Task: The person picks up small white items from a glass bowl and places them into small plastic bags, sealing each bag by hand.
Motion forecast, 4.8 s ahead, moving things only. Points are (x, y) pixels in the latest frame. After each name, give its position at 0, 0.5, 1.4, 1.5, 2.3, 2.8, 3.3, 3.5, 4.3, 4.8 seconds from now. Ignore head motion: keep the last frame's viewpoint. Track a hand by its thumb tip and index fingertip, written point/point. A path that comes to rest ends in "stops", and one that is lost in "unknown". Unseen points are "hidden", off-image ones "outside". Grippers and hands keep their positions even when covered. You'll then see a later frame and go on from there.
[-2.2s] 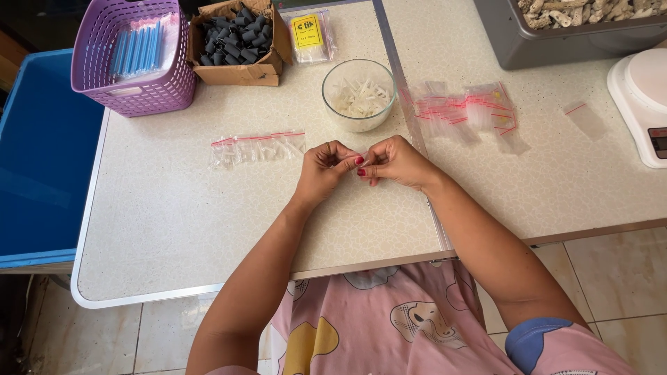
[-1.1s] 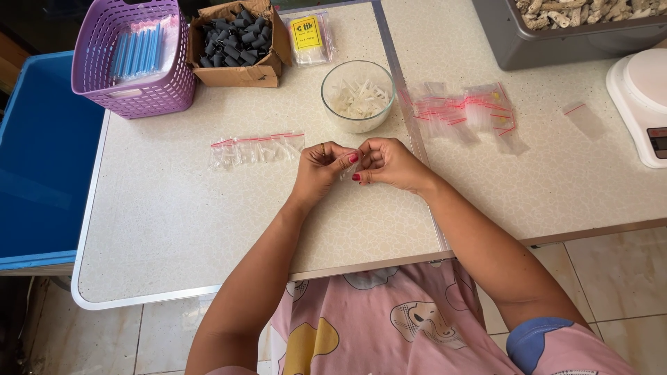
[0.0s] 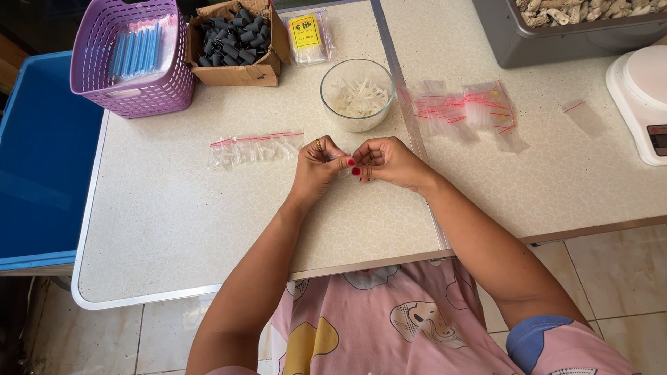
small clear zip bag with red seal: (351, 169) (355, 169) (351, 169) (351, 168) (352, 142) (350, 146) (346, 149) (348, 148) (348, 154) (352, 157)
left hand: (357, 158)/(344, 156) (360, 161)/(356, 155) (358, 156)/(346, 153) (361, 161)/(346, 157) (353, 148)/(344, 125) (360, 157)/(351, 148) (349, 149)/(347, 150) (356, 153)/(343, 155) (347, 141)/(352, 142) (356, 152)/(347, 149)
right hand: (349, 175)/(351, 163) (346, 178)/(347, 168) (347, 174)/(347, 166) (344, 175)/(343, 162) (355, 149)/(359, 153) (351, 157)/(358, 152) (354, 148)/(354, 140) (351, 153)/(351, 142) (350, 153)/(355, 150) (342, 167)/(347, 159)

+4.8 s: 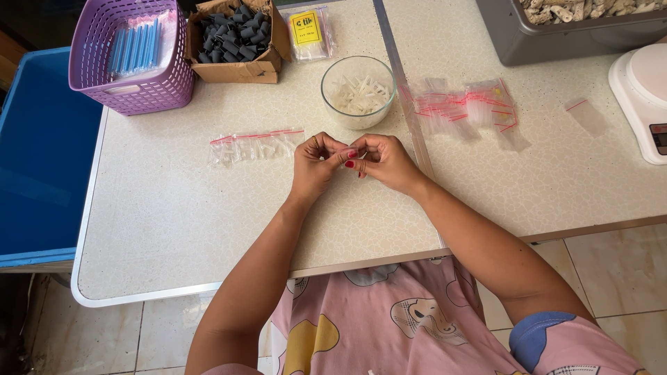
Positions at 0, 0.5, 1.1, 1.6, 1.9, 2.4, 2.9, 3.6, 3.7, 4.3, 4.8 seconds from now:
small white plastic piece: hidden hidden hidden hidden hidden (356, 92) (363, 86) (366, 127) (365, 128) (362, 142) (358, 152)
left hand: (358, 150)/(349, 147) (361, 151)/(349, 145) (360, 152)/(346, 145) (348, 138)/(353, 135) (351, 144)/(352, 141) (354, 143)/(353, 141) (352, 144)/(350, 142) (361, 149)/(353, 146) (361, 147)/(355, 145) (362, 154)/(358, 150) (368, 160)/(361, 151)
right hand: (344, 165)/(349, 157) (347, 155)/(352, 156) (348, 157)/(353, 158) (384, 112)/(383, 107) (369, 99)/(367, 82) (359, 99)/(357, 88) (370, 84)/(364, 80) (375, 120)/(373, 119) (374, 120)/(372, 120) (368, 129)/(362, 134) (360, 142)/(360, 140)

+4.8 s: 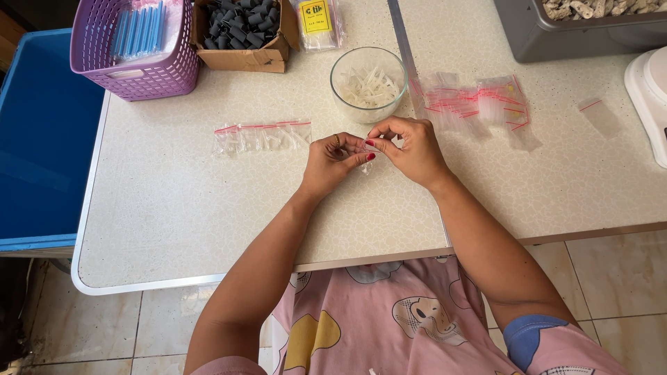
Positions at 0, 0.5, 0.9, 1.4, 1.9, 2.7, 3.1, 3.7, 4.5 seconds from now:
small clear zip bag with red seal: (367, 158) (362, 154) (363, 150) (377, 152) (367, 144) (361, 144) (363, 135) (365, 143) (364, 146)
left hand: (377, 157)/(370, 148) (372, 153)/(361, 132) (368, 145)/(360, 135) (370, 147)/(367, 147) (359, 136)/(361, 134) (356, 137)/(346, 133) (357, 137)/(353, 128) (359, 138)/(356, 129) (356, 135)/(354, 137)
right hand: (370, 140)/(371, 137) (371, 142)/(365, 138) (366, 143)/(366, 134) (373, 136)/(370, 134) (369, 151)/(369, 136) (369, 154)/(368, 143) (366, 152)/(367, 141) (363, 153)/(366, 150) (369, 136)/(371, 129)

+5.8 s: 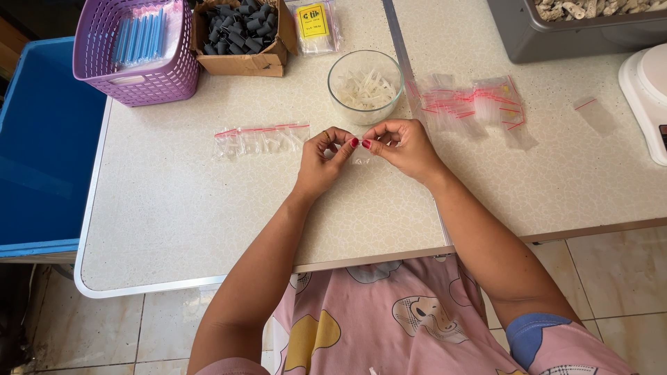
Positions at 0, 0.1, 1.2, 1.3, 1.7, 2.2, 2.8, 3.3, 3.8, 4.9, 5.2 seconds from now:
small clear zip bag with red seal: (361, 152) (361, 153) (360, 155) (359, 150) (353, 147) (235, 140) (239, 140) (233, 143) (226, 146) stops
left hand: (358, 142)/(354, 145) (359, 143)/(356, 146) (359, 147)/(355, 148) (357, 141)/(354, 143) (344, 135)/(342, 136) (226, 130)/(227, 132) (236, 135)/(232, 132) (245, 117)/(242, 114) (300, 121)/(300, 124) (307, 124)/(305, 130) (308, 126)/(307, 131)
right hand: (363, 145)/(365, 138) (363, 144)/(364, 139) (363, 146)/(361, 144) (365, 140)/(362, 137) (363, 140)/(360, 132) (375, 130)/(372, 125) (385, 135)/(381, 129) (433, 104)/(433, 100) (498, 133)/(510, 119) (457, 131)/(457, 121) (465, 122)/(458, 121)

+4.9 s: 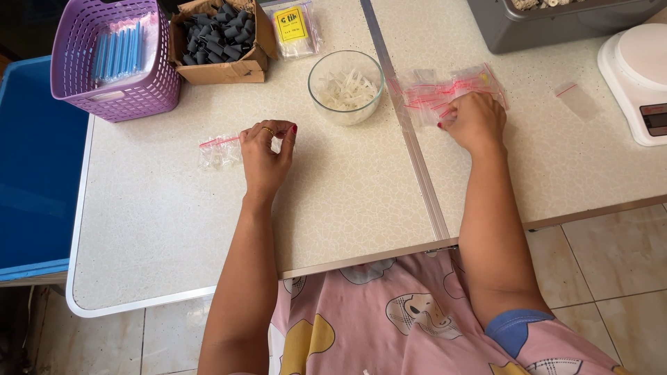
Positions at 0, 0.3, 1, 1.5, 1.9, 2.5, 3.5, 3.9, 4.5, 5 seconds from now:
small clear zip bag with red seal: hidden hidden (415, 103) (354, 148) (355, 151) (365, 144) (358, 142) (362, 145) (357, 154) (352, 150)
left hand: (294, 127)/(293, 133) (295, 129)/(294, 135) (342, 144)/(341, 144) (369, 159)/(363, 153) (364, 155)/(357, 153) (359, 147)/(358, 144) (361, 152)/(352, 154) (361, 150)/(360, 150) (359, 147)/(351, 147) (357, 144)/(356, 145)
right hand: (447, 124)/(446, 114) (455, 115)/(448, 114) (414, 101)/(420, 94) (358, 150)/(364, 143) (357, 151)/(360, 144) (367, 139)/(371, 131) (361, 147)/(363, 144) (364, 141)/(366, 140) (359, 151)/(357, 145) (351, 156)/(351, 150)

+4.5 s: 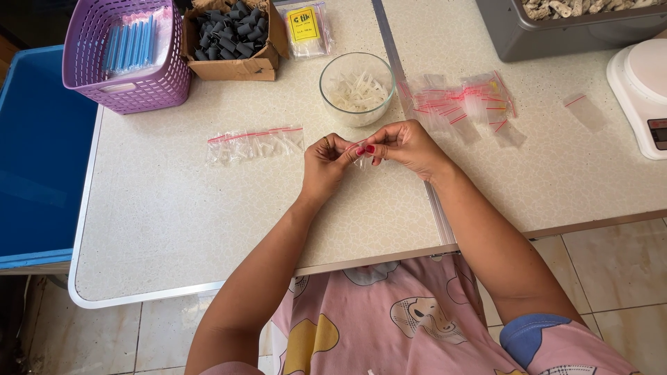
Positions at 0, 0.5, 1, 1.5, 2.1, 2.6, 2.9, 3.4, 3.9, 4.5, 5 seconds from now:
small clear zip bag with red seal: (363, 154) (358, 149) (362, 157) (359, 151) (358, 165) (356, 164) (355, 161) (360, 153) (364, 143) (361, 140) (355, 151)
left hand: (365, 147)/(357, 147) (363, 144)/(363, 145) (366, 149)/(363, 148) (361, 141)/(366, 136) (371, 161)/(356, 157) (366, 150)/(357, 145) (372, 160)/(351, 153) (363, 145)/(360, 137) (368, 151)/(359, 134) (362, 145)/(354, 149) (358, 145)/(354, 146)
right hand: (365, 151)/(364, 145) (357, 156)/(357, 150) (355, 166)/(356, 159) (357, 156)/(363, 160) (357, 169)/(358, 164) (355, 171)/(358, 163) (353, 176)/(355, 162) (350, 166)/(356, 163) (362, 139)/(366, 142) (366, 129)/(363, 128) (360, 137)/(362, 138)

